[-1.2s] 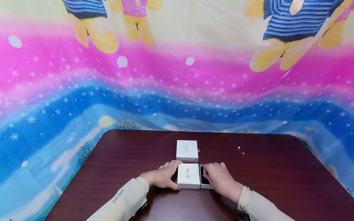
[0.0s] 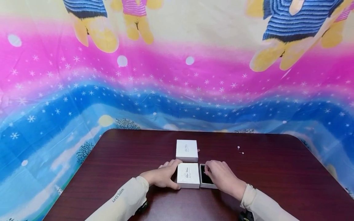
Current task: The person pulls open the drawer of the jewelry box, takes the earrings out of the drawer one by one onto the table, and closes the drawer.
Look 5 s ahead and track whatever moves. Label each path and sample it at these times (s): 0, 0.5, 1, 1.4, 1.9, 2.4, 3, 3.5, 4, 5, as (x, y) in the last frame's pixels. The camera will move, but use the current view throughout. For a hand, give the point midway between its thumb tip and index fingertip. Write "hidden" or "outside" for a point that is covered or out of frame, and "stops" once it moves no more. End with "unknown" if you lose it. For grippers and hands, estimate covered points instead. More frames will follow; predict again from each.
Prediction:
small silver stud earring: (205, 173) (205, 172) (209, 169) (215, 165) (221, 164) (228, 164) (235, 164) (240, 165) (242, 167) (243, 168)
right hand: (209, 174) (210, 173) (214, 170) (219, 166) (225, 165) (232, 165) (241, 166) (245, 167) (247, 169) (248, 170)

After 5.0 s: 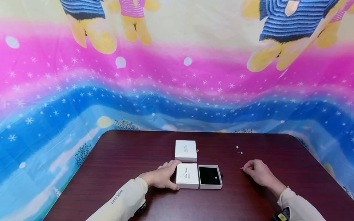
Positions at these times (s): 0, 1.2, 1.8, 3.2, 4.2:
right hand: (247, 170) (247, 170) (244, 170) (231, 177) (221, 177)

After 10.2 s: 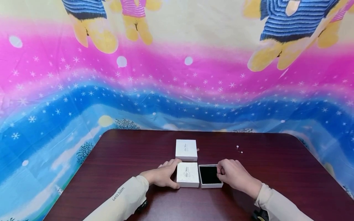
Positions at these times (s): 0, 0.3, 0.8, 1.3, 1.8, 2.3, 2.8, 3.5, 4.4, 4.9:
small silver stud earring: (217, 174) (218, 173) (222, 172) (226, 171) (230, 171) (233, 171) (237, 169) (240, 169) (242, 172) (242, 172)
right hand: (222, 176) (224, 174) (226, 173) (231, 171) (235, 172) (237, 170) (241, 170) (244, 170) (245, 173) (246, 173)

